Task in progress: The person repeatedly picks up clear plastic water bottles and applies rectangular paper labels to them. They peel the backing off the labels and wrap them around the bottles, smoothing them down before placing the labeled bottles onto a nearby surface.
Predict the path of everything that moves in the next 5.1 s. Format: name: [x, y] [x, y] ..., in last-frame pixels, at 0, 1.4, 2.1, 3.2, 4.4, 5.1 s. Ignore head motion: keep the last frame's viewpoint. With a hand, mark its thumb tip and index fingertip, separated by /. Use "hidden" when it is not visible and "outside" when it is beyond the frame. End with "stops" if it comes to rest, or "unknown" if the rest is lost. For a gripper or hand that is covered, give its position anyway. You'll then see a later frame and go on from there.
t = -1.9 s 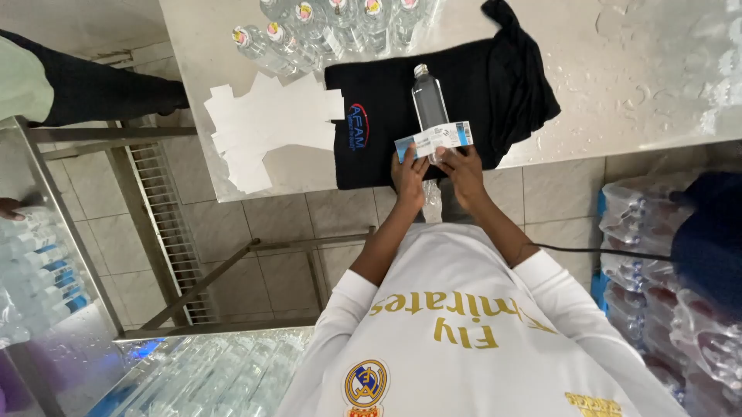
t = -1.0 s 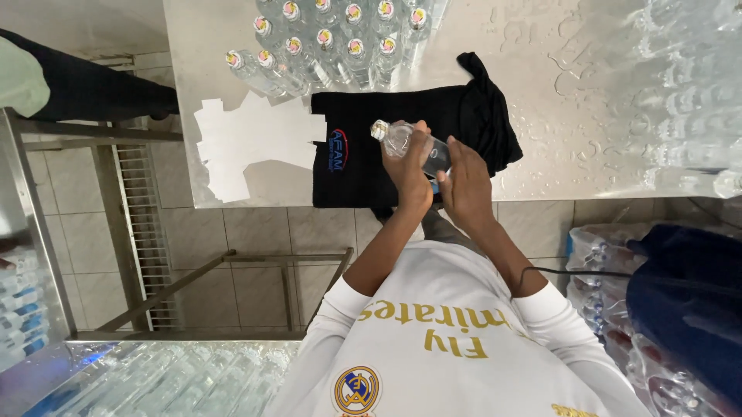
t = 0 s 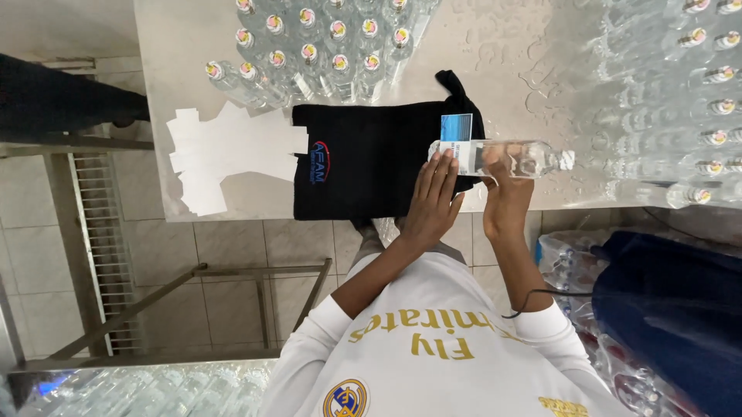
clear plastic water bottle: [501, 159] [421, 51] stops
clear plastic water bottle: hidden hidden [581, 95] [371, 185] [353, 164] [384, 163]
left hand: [465, 189]/[457, 159] [395, 186]/[399, 187] [371, 187]/[375, 214] [362, 192]/[319, 178] [371, 181]/[336, 161] [398, 171]/[362, 149]
right hand: [486, 156]/[503, 140] [566, 62]/[593, 39] [602, 72]/[599, 69] [602, 162]/[589, 176] [728, 96]/[718, 98] [507, 160]/[513, 156]

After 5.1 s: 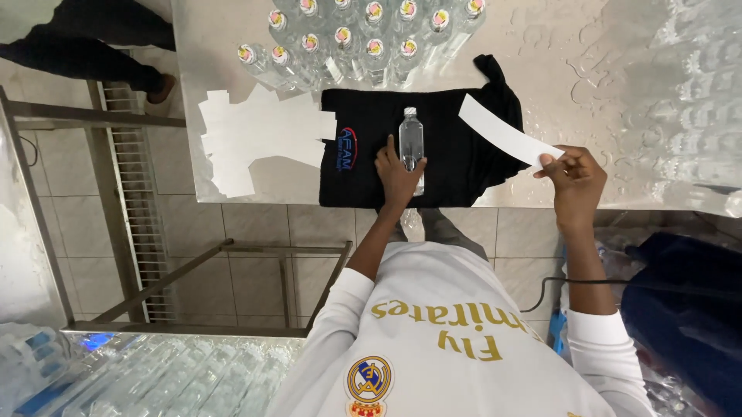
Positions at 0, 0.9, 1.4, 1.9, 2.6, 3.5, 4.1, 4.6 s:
blue and white paper label: [506, 136] [476, 153] [443, 158] [454, 177] [410, 169] [442, 161] [421, 178] [409, 175]
white label backing paper: [506, 136] [476, 153] [443, 158] [452, 173] [410, 169] [442, 161] [405, 177] [400, 165]
left hand: [425, 159]/[389, 135] [412, 156]/[395, 143] [419, 155]/[421, 148] [441, 168]/[443, 162] [389, 137]/[386, 134] [430, 185]/[434, 160] [393, 160]/[407, 157] [406, 160]/[411, 146]
right hand: [546, 155]/[552, 150] [510, 173]/[515, 168] [466, 174]/[473, 158] [445, 171]/[452, 156] [497, 187]/[492, 186] [453, 160]/[463, 147] [422, 168]/[428, 157] [404, 166]/[408, 160]

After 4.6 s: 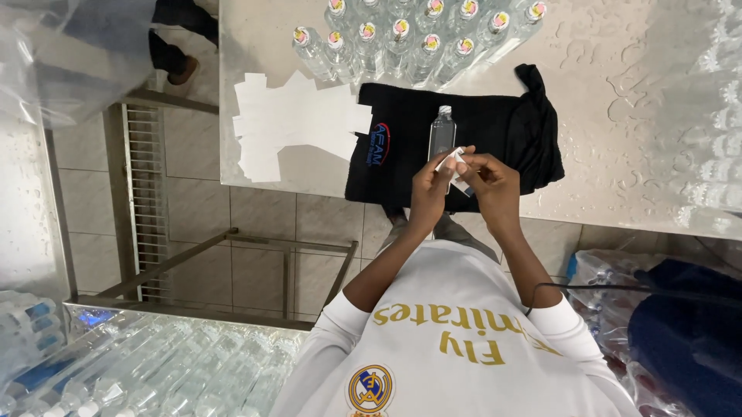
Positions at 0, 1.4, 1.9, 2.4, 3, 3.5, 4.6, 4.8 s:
clear plastic water bottle: [442, 144] [442, 144] [442, 144] [442, 144] [442, 144] [446, 150] [455, 140] [464, 144]
blue and white paper label: [458, 173] [456, 175] [451, 174] [443, 177] [442, 178] [440, 177] [476, 165] [483, 164]
left hand: [458, 157]/[463, 145] [444, 172]/[441, 170] [438, 175]/[432, 176] [432, 178]/[424, 176] [429, 180]/[420, 178] [432, 178]/[422, 174] [458, 121]/[435, 108] [471, 123]/[433, 111]
right hand: [455, 163]/[458, 158] [496, 199]/[495, 180] [467, 185]/[463, 191] [456, 180]/[459, 179] [456, 179]/[458, 181] [452, 181]/[455, 182] [489, 183]/[499, 153] [490, 187]/[503, 158]

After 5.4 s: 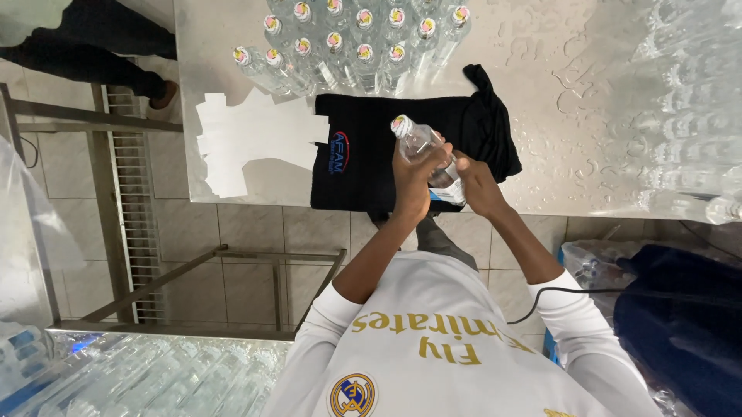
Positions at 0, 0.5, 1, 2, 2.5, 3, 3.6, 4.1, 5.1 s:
clear plastic water bottle: [427, 156] [491, 138] [514, 162] [423, 75] [414, 77] stops
blue and white paper label: [448, 189] [449, 171] [472, 158] hidden hidden hidden hidden hidden hidden
clear plastic water bottle: hidden hidden hidden hidden hidden hidden [505, 137] [405, 147] [352, 142]
left hand: [449, 148]/[426, 130] [519, 161]/[491, 105] [468, 161]/[466, 134] [396, 201]/[384, 187] [520, 152]/[527, 131] [470, 170]/[469, 168] [405, 179]/[406, 175] [373, 197]/[373, 188] [363, 157]/[335, 148]
right hand: [460, 157]/[432, 155] [463, 164]/[479, 132] [488, 160]/[512, 141] [407, 83]/[438, 55] [540, 98]/[544, 78] outside [519, 91]/[514, 102] [479, 85]/[492, 122] outside

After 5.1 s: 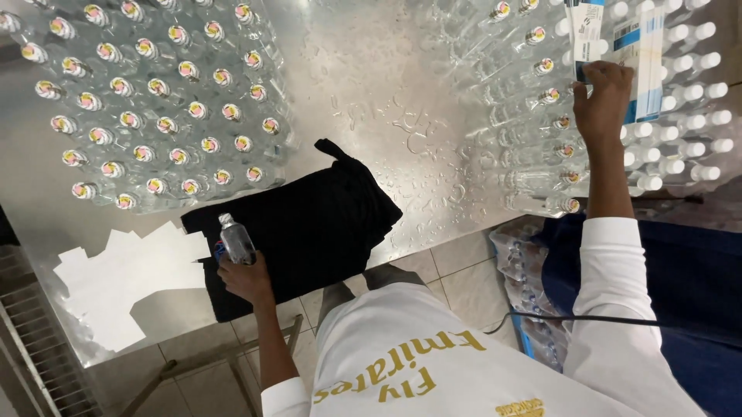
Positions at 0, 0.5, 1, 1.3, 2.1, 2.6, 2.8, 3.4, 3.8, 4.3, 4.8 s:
clear plastic water bottle: [239, 246] [301, 234] [264, 241] [274, 242] [258, 264] stops
blue and white paper label: [587, 37] [586, 39] [424, 137] [332, 192] [280, 272] [309, 289] [319, 274] [285, 294] [292, 273] [280, 277] [271, 255]
white label backing paper: hidden hidden hidden [332, 192] [281, 271] [303, 283] [299, 273] [285, 294] [293, 272] [253, 281] hidden
left hand: [258, 252]/[226, 255] [309, 236]/[288, 238] [276, 253]/[250, 248] [288, 252]/[261, 245] [257, 273]/[263, 267] [287, 287]/[296, 278] [269, 282]/[276, 273] [267, 276]/[271, 262] [274, 297]/[275, 267] [232, 275]/[244, 259] [196, 269]/[188, 267]
right hand: [577, 79]/[582, 66] [571, 74]/[582, 72] [490, 130]/[499, 137] [368, 221]/[372, 211] [300, 282]/[297, 265] [304, 277]/[302, 268] [332, 262]/[334, 263] [297, 274]/[298, 262] [298, 268]/[300, 261] [294, 275]/[294, 268] [311, 275]/[305, 275]

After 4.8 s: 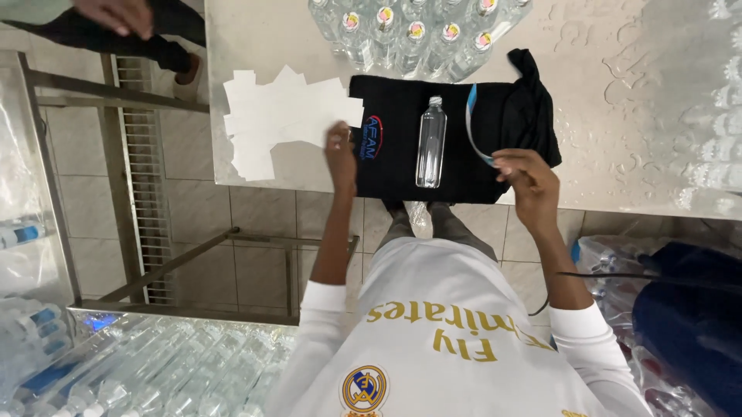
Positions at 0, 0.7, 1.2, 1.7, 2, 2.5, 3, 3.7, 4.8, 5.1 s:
clear plastic water bottle: [431, 144] [431, 144] [431, 144] [431, 144] [431, 144] [431, 144] [433, 138] [452, 117] [487, 146] [528, 143]
blue and white paper label: [472, 127] [440, 152] [434, 169] [430, 167] [430, 168] [430, 167] [429, 168] [465, 156] [493, 179] [495, 173]
left hand: [350, 128]/[338, 125] [425, 157]/[419, 159] [422, 167]/[415, 172] [419, 168]/[413, 173] [421, 169]/[414, 172] [419, 168]/[414, 174] [419, 168]/[412, 174] [401, 166]/[387, 142] [496, 135]/[468, 110] [547, 153]/[521, 108]
right hand: [502, 164]/[496, 162] [477, 187]/[465, 168] [446, 165]/[451, 166] [442, 165]/[446, 164] [441, 165]/[445, 164] [441, 165]/[444, 165] [441, 164]/[445, 165] [459, 177]/[501, 133] [519, 153]/[485, 157] [509, 170]/[524, 134]

